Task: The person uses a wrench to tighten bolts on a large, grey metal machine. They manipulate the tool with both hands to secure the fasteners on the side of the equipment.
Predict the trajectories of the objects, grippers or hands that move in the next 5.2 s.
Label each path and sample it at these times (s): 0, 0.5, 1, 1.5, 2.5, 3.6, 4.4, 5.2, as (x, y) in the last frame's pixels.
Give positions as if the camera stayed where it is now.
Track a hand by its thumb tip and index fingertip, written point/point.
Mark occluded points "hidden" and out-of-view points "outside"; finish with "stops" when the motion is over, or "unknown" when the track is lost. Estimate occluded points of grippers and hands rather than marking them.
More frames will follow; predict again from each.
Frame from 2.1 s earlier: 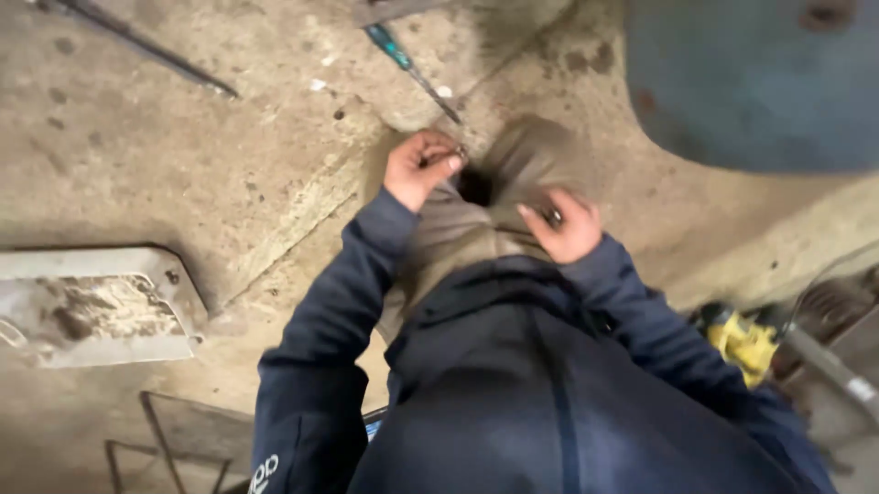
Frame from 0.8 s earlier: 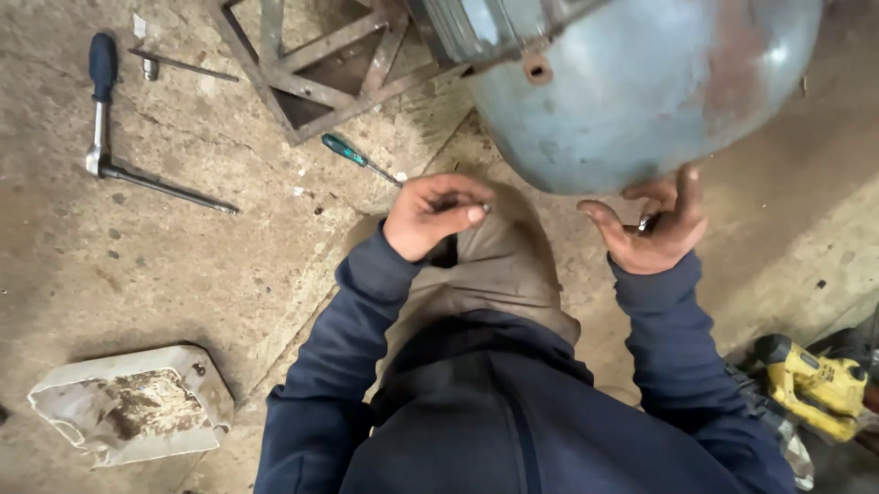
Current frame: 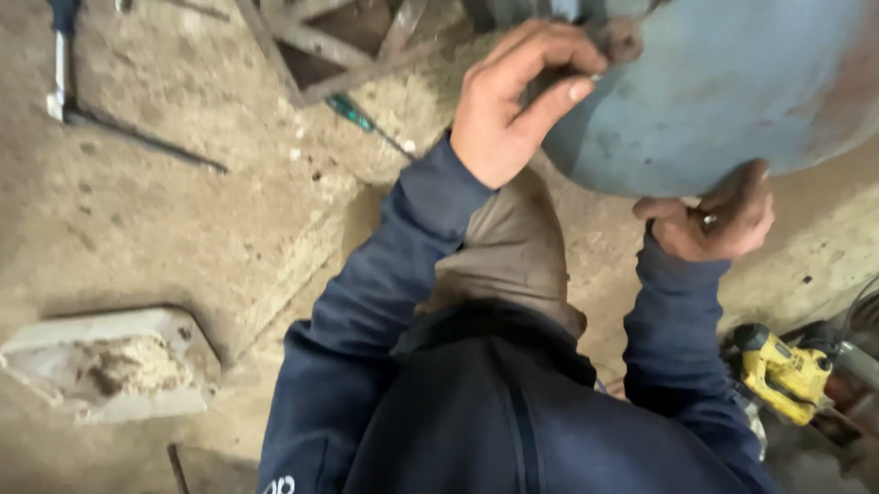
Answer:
small metal bolt: (595, 78) (607, 88) (620, 99) (633, 109) (664, 141) (679, 133) (661, 136) (653, 152)
silver combination wrench: (709, 221) (714, 225) (705, 236) (706, 244) (657, 234) (669, 241) (667, 253) (654, 253)
right hand: (631, 214)/(768, 172) (633, 221)/(771, 161) (621, 229)/(757, 178) (620, 237)/(755, 187) (599, 234)/(728, 184) (617, 220)/(759, 193) (622, 228)/(763, 196) (609, 232)/(727, 206)

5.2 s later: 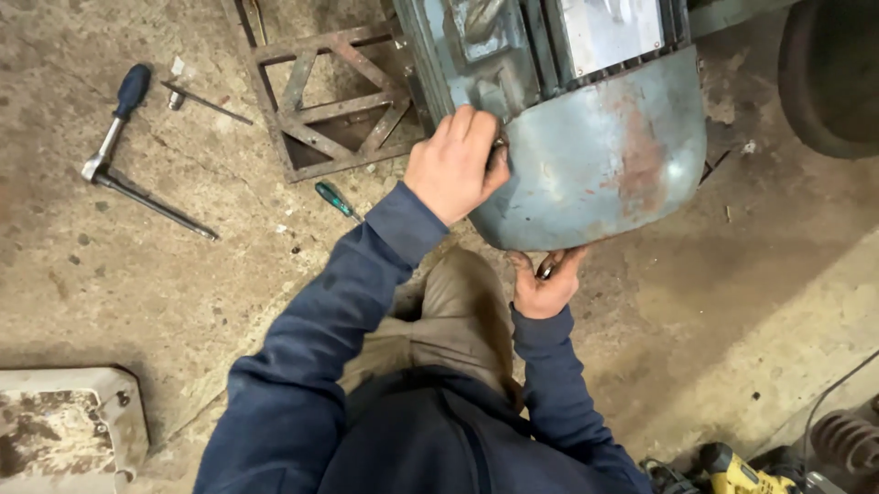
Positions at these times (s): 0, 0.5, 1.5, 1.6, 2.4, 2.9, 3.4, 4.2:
small metal bolt: (500, 141) hidden hidden hidden hidden (426, 89) (431, 91) hidden
silver combination wrench: (547, 268) (545, 263) (553, 266) (582, 289) hidden hidden (704, 185) (609, 250)
left hand: (504, 151)/(490, 131) (506, 126)/(484, 138) (505, 124)/(484, 149) (502, 137)/(477, 146) (446, 107)/(431, 123) (414, 105)/(406, 117) (435, 92)/(417, 92) (435, 86)/(418, 100)
right hand: (512, 249)/(595, 229) (509, 246)/(594, 226) (527, 248)/(604, 225) (553, 256)/(608, 230) (547, 209)/(609, 134) (527, 240)/(524, 242) (561, 260)/(560, 246) (577, 272)/(567, 261)

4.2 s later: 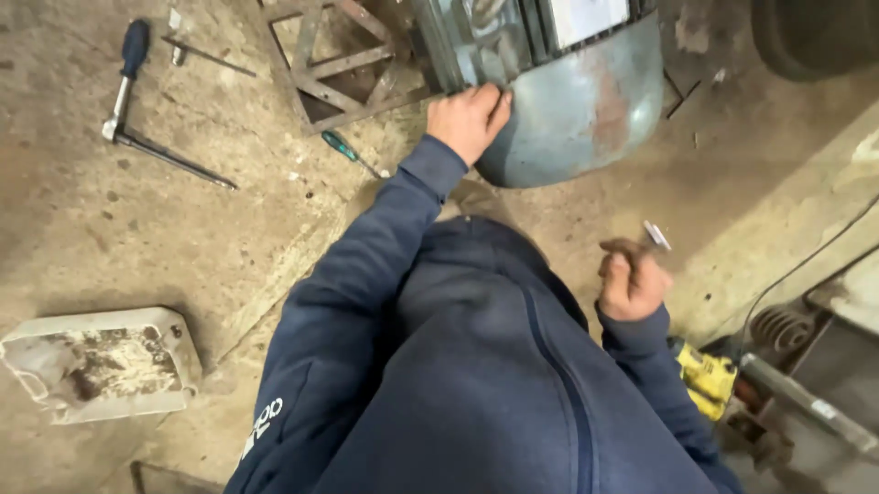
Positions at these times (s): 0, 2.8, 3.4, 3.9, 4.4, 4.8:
silver combination wrench: (655, 236) (538, 215) (538, 211) (538, 215) (553, 210) (526, 205)
right hand: (630, 253)/(621, 243) (552, 233)/(552, 223) (551, 229)/(551, 220) (551, 231)/(550, 222) (566, 222)/(575, 217) (522, 211)/(509, 204)

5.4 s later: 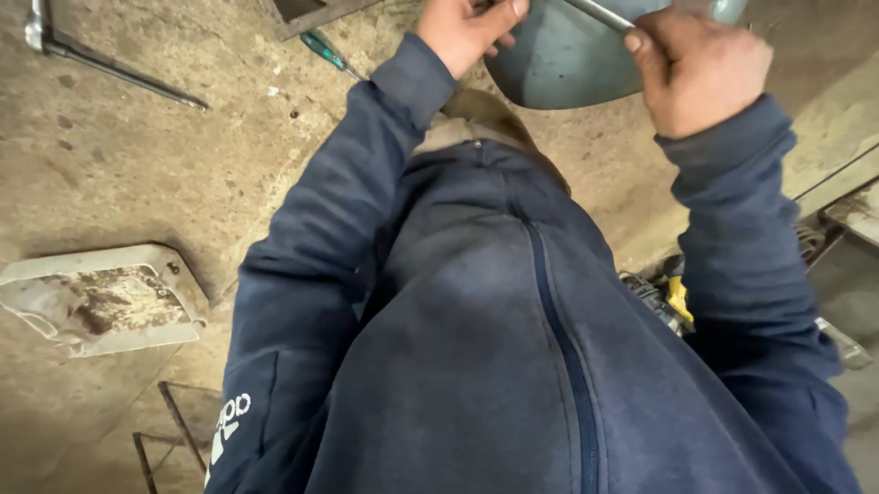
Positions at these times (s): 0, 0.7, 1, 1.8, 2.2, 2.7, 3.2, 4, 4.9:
small metal bolt: hidden outside outside (553, 36) (564, 18) (550, 0) outside (539, 10) (542, 24)
silver combination wrench: (604, 15) (527, 66) (506, 2) (588, 48) (593, 42) (545, 62) (496, 97) (582, 5) (483, 78)
left hand: (518, 8)/(519, 8) outside outside (528, 37)/(518, 33) (538, 21)/(522, 9) (546, 4)/outside (497, 38)/(485, 29) (537, 13)/(525, 30) (507, 36)/(489, 34)
right hand: (641, 44)/(643, 42) (520, 116)/(514, 115) (413, 60)/(404, 33) (623, 69)/(622, 42) (628, 73)/(630, 58) (537, 104)/(545, 87) (486, 133)/(480, 123) (614, 7)/outside (455, 101)/(444, 98)

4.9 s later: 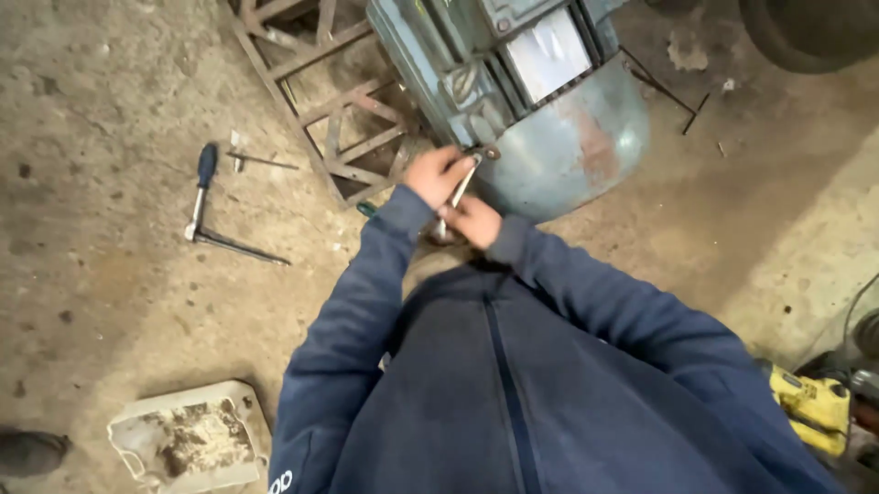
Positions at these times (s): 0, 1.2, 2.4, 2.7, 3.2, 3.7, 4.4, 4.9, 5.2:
small metal bolt: (492, 152) (510, 147) (511, 152) (507, 142) (492, 140) (494, 145) (496, 140) (489, 146) (487, 142)
silver combination wrench: (460, 189) (524, 179) (538, 152) (526, 166) (461, 172) (520, 161) (522, 154) (472, 157) (465, 191)
left hand: (469, 161)/(459, 162) (504, 146)/(493, 150) (504, 156)/(506, 170) (502, 142)/(498, 153) (478, 146)/(468, 145) (489, 153)/(485, 154) (495, 150)/(484, 151) (488, 150)/(475, 142) (470, 167)/(467, 156)
right hand: (443, 206)/(436, 207) (522, 208)/(521, 203) (553, 155)/(565, 154) (532, 185)/(529, 192) (451, 194)/(447, 196) (532, 169)/(541, 168) (532, 163)/(542, 165) (443, 182)/(433, 173) (460, 213)/(460, 217)

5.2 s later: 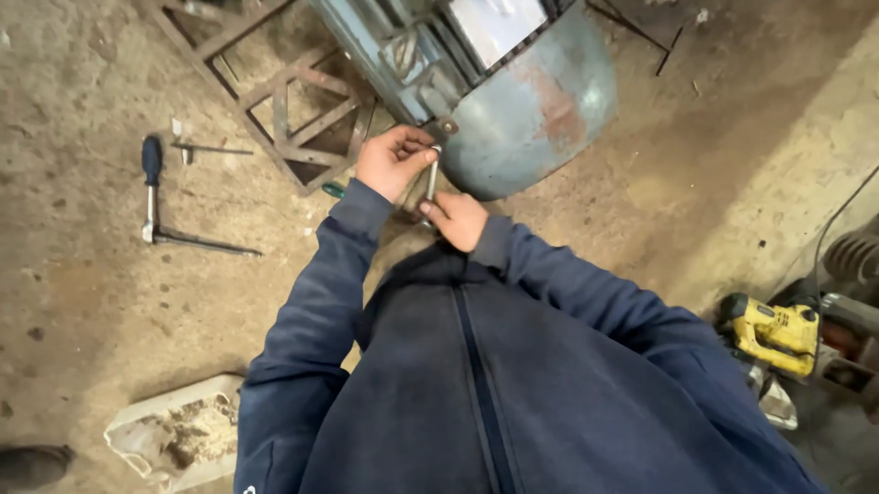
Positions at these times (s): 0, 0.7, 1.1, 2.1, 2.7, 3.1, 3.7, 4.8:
small metal bolt: (449, 126) (448, 141) (461, 140) (466, 151) (469, 142) (467, 141) (457, 140) (459, 152)
silver combination wrench: (431, 181) (477, 148) (452, 170) (499, 159) (493, 162) (460, 170) hidden (482, 153)
left hand: (433, 156)/(430, 143) (449, 142)/(442, 147) (455, 142)/(444, 135) (468, 149)/(465, 152) (468, 145)/(457, 147) (464, 141)/(451, 135) (431, 138)/(426, 128) (459, 152)/(450, 157)
right hand: (428, 204)/(430, 208) (493, 153)/(504, 150) (447, 194)/(444, 194) (509, 171)/(531, 172) (499, 182)/(510, 187) (454, 186)/(439, 196) (387, 175)/(377, 170) (491, 152)/(500, 148)

